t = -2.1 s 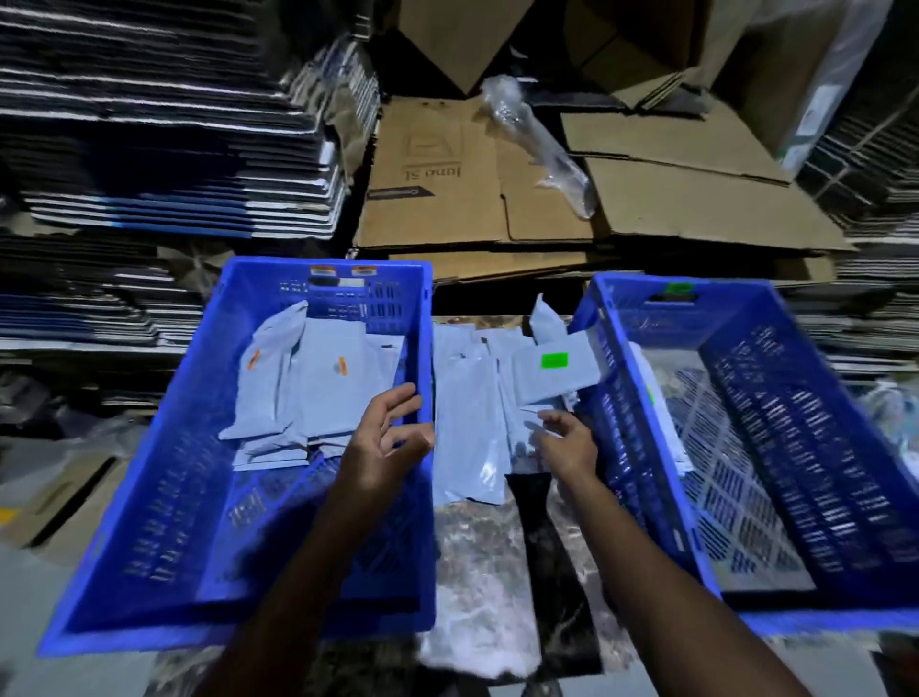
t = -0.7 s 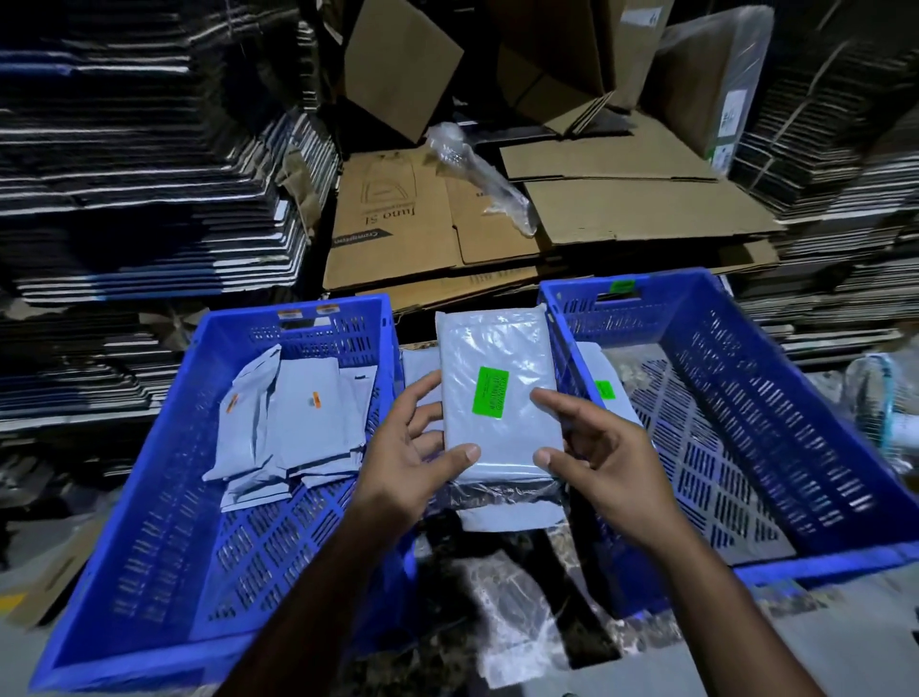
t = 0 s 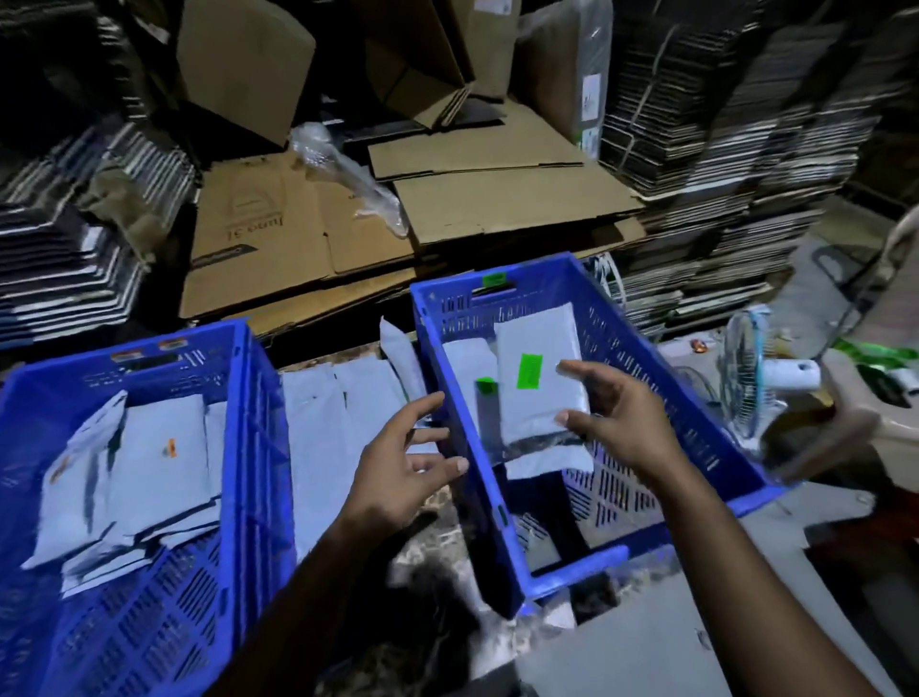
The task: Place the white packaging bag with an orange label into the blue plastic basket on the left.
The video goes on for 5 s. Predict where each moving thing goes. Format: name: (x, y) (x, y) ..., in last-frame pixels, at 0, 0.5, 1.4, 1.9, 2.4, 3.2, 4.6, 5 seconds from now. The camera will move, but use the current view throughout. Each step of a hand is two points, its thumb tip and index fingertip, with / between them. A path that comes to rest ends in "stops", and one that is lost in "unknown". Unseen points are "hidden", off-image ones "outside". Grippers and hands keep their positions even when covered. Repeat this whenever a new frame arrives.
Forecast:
white bag with green label: (540, 388) (487, 373) (474, 374) (474, 374) (474, 374) (474, 374) (474, 374) hidden
white bag with green label: (322, 453) (322, 453) (322, 453) (322, 453) (312, 462) (354, 487) (550, 406) (495, 380)
left hand: (464, 461)/(443, 395) (469, 436)/(444, 384) (229, 516)/(224, 469) (204, 519)/(207, 471) (192, 527)/(192, 480) (255, 476)/(270, 461) (437, 445)/(425, 398) (463, 422)/(445, 381)
right hand: (558, 420)/(559, 367) (521, 372)/(516, 350) (335, 498)/(331, 483) (327, 499)/(330, 481) (310, 487)/(310, 471) (365, 457)/(342, 460) (551, 412)/(555, 370) (520, 367)/(517, 348)

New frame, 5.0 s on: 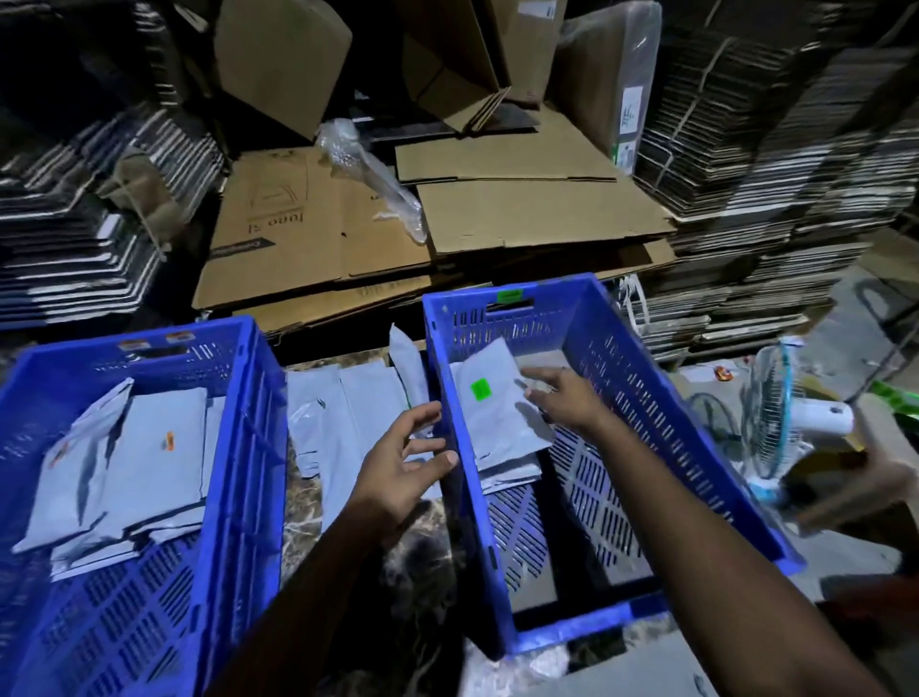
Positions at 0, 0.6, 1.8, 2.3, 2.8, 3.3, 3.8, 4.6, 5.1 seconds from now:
long white bag with green label: (409, 365) (409, 365) (362, 501) (306, 472) (338, 480) (368, 491) (589, 467) (565, 495) (565, 495)
flat white bag with green label: (376, 398) (376, 398) (376, 398) (376, 398) (376, 398) (376, 398) (376, 398) (376, 398) (367, 421)
left hand: (455, 454)/(442, 408) (322, 486)/(320, 441) (286, 507)/(293, 465) (242, 487)/(207, 449) (282, 582)/(267, 455) (338, 568)/(314, 441) (474, 508)/(462, 450) (371, 523)/(372, 478) (223, 543)/(217, 498)
right hand: (524, 394)/(524, 373) (374, 449)/(380, 426) (319, 633)/(380, 612) (297, 561)/(319, 482) (329, 577)/(330, 488) (361, 571)/(366, 476) (595, 490)/(601, 441) (386, 482)/(387, 460) (378, 474)/(391, 458)

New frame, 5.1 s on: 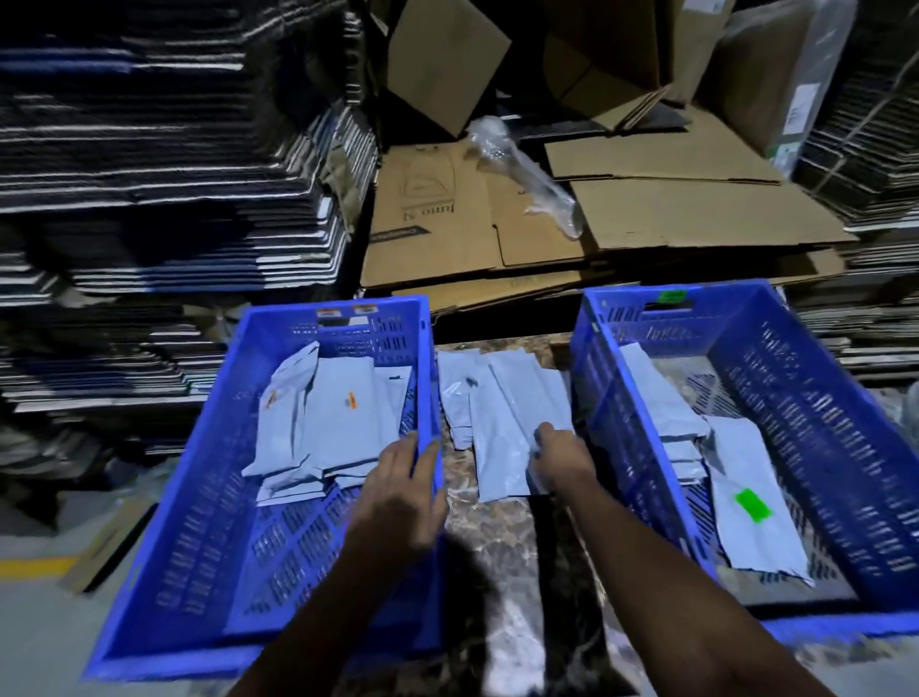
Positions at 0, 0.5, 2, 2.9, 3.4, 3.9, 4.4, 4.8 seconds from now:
flat white bag with green label: (526, 404) (534, 444) (816, 470) (770, 498) stops
white bag with green label and black strip: (497, 438) (497, 438) (497, 438) (497, 438) (502, 425) (526, 475) (574, 492) (577, 495)
left hand: (438, 492)/(424, 453) (473, 474)/(464, 429) (681, 511)/(674, 459) (488, 481)/(470, 436) (466, 496)/(444, 436) (495, 488)/(496, 460) (549, 505)/(538, 450) (559, 518)/(546, 456)
right hand: (536, 455)/(546, 441) (582, 479)/(580, 476) (819, 523)/(839, 449) (556, 477)/(549, 457) (508, 465)/(528, 457) (569, 495)/(566, 478) (618, 495)/(611, 454) (594, 530)/(608, 461)

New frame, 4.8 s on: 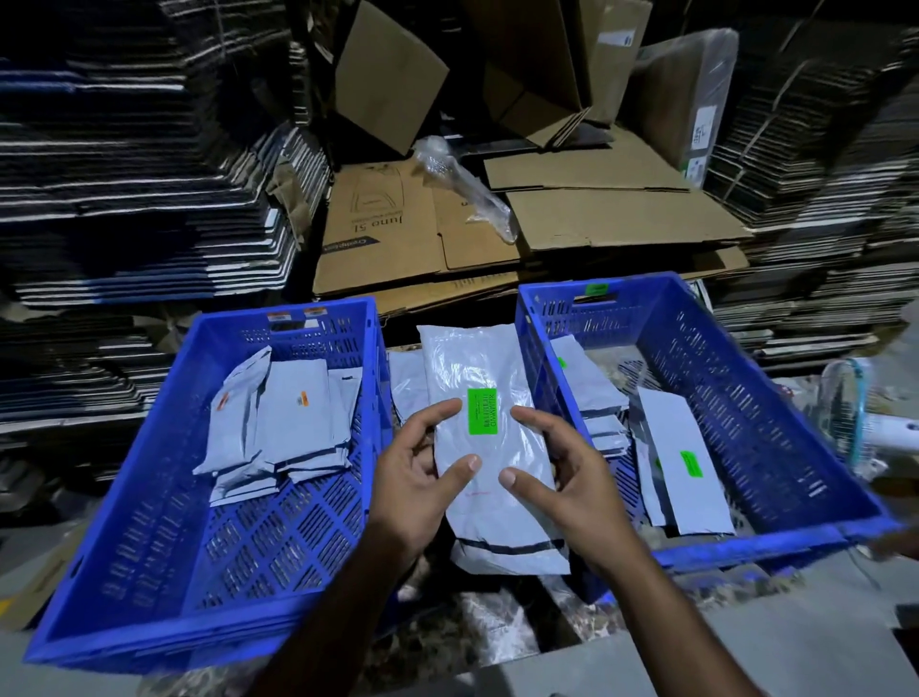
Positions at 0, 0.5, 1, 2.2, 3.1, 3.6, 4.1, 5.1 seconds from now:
white bag with green label and black strip: (491, 446) (645, 421) (682, 459) stops
white bag with orange label and black strip: (462, 383) (462, 383) (462, 383) (459, 381) (494, 399) (460, 424) (282, 443) (272, 404)
left hand: (474, 465)/(462, 413) (553, 447)/(552, 412) (604, 461)/(591, 414) (398, 463)/(413, 429) (442, 415)/(414, 395) (445, 461)/(425, 426) (263, 447)/(228, 439) (364, 434)/(357, 411)
right hand: (502, 471)/(513, 411) (663, 436)/(671, 392) (698, 454)/(705, 430) (477, 421)/(466, 415) (605, 392)/(569, 393) (494, 427)/(490, 387) (387, 484)/(380, 458) (415, 472)/(411, 450)

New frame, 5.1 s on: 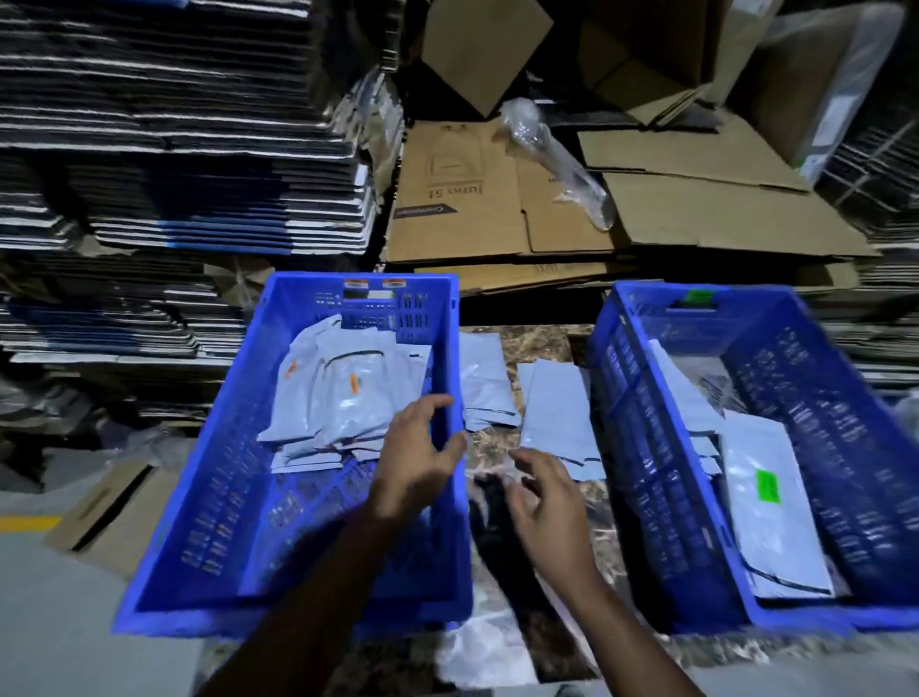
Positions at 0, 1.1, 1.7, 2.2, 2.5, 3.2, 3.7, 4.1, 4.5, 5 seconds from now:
white bag with orange label: (556, 410) (579, 422) (588, 446) (435, 401) (365, 384) stops
white bag with orange label: hidden hidden hidden (575, 424) (575, 424) (565, 411) (562, 416) (616, 470) (596, 444) (587, 473)
left hand: (461, 434)/(451, 405) (510, 428)/(493, 393) (563, 463)/(538, 419) (420, 414)/(406, 362) (351, 397)/(319, 348) (464, 451)/(451, 417) (474, 443)/(458, 401) (583, 454)/(584, 426) (572, 460)/(561, 418) (544, 465)/(546, 404)
right hand: (512, 481)/(508, 456) (666, 382)/(648, 375) (625, 474)/(615, 441) (537, 480)/(530, 455) (456, 524)/(452, 475) (549, 465)/(566, 449) (595, 433)/(594, 416) (665, 387)/(662, 353) (623, 465)/(629, 425) (592, 496)/(599, 408)

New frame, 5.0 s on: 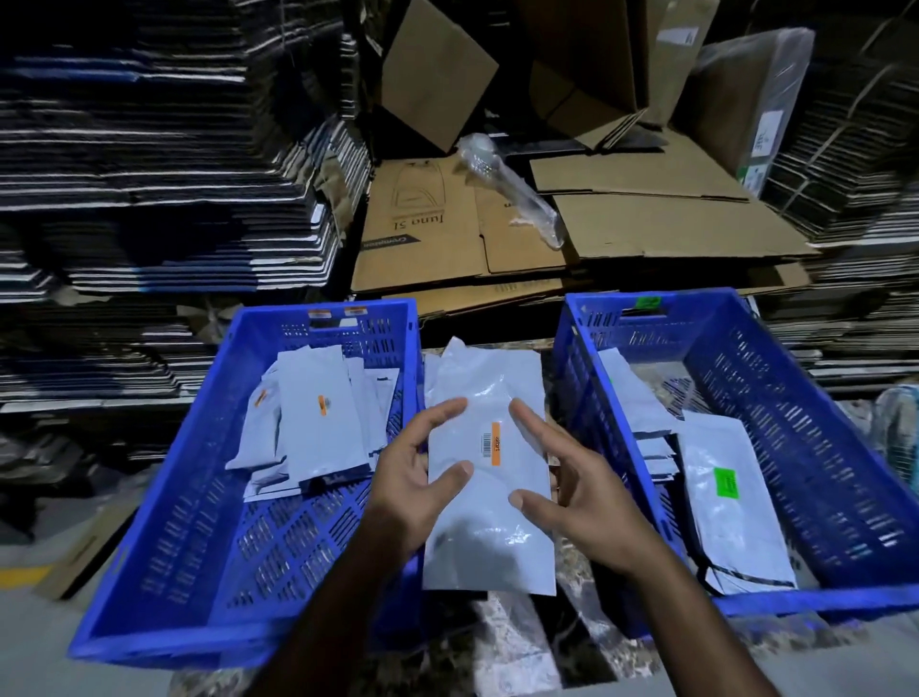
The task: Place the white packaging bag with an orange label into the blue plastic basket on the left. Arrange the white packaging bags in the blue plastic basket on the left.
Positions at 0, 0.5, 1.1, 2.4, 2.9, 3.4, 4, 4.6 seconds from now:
white bag with orange label: (488, 467) (414, 441) (297, 404) (303, 407) stops
white bag with green label: (447, 390) (447, 390) (447, 390) (480, 472) (498, 475) (521, 441) (749, 475) (725, 466)
left hand: (467, 467)/(465, 409) (384, 469)/(378, 410) (308, 423)/(297, 391) (412, 443)/(406, 404) (444, 456)/(446, 434) (487, 463)/(484, 417) (636, 504)/(636, 463) (610, 486)/(608, 443)
right hand: (510, 493)/(513, 409) (453, 465)/(464, 398) (405, 485)/(412, 466) (467, 552)/(488, 506) (529, 524)/(526, 494) (522, 541)/(552, 439) (751, 497)/(772, 434) (677, 482)/(669, 450)

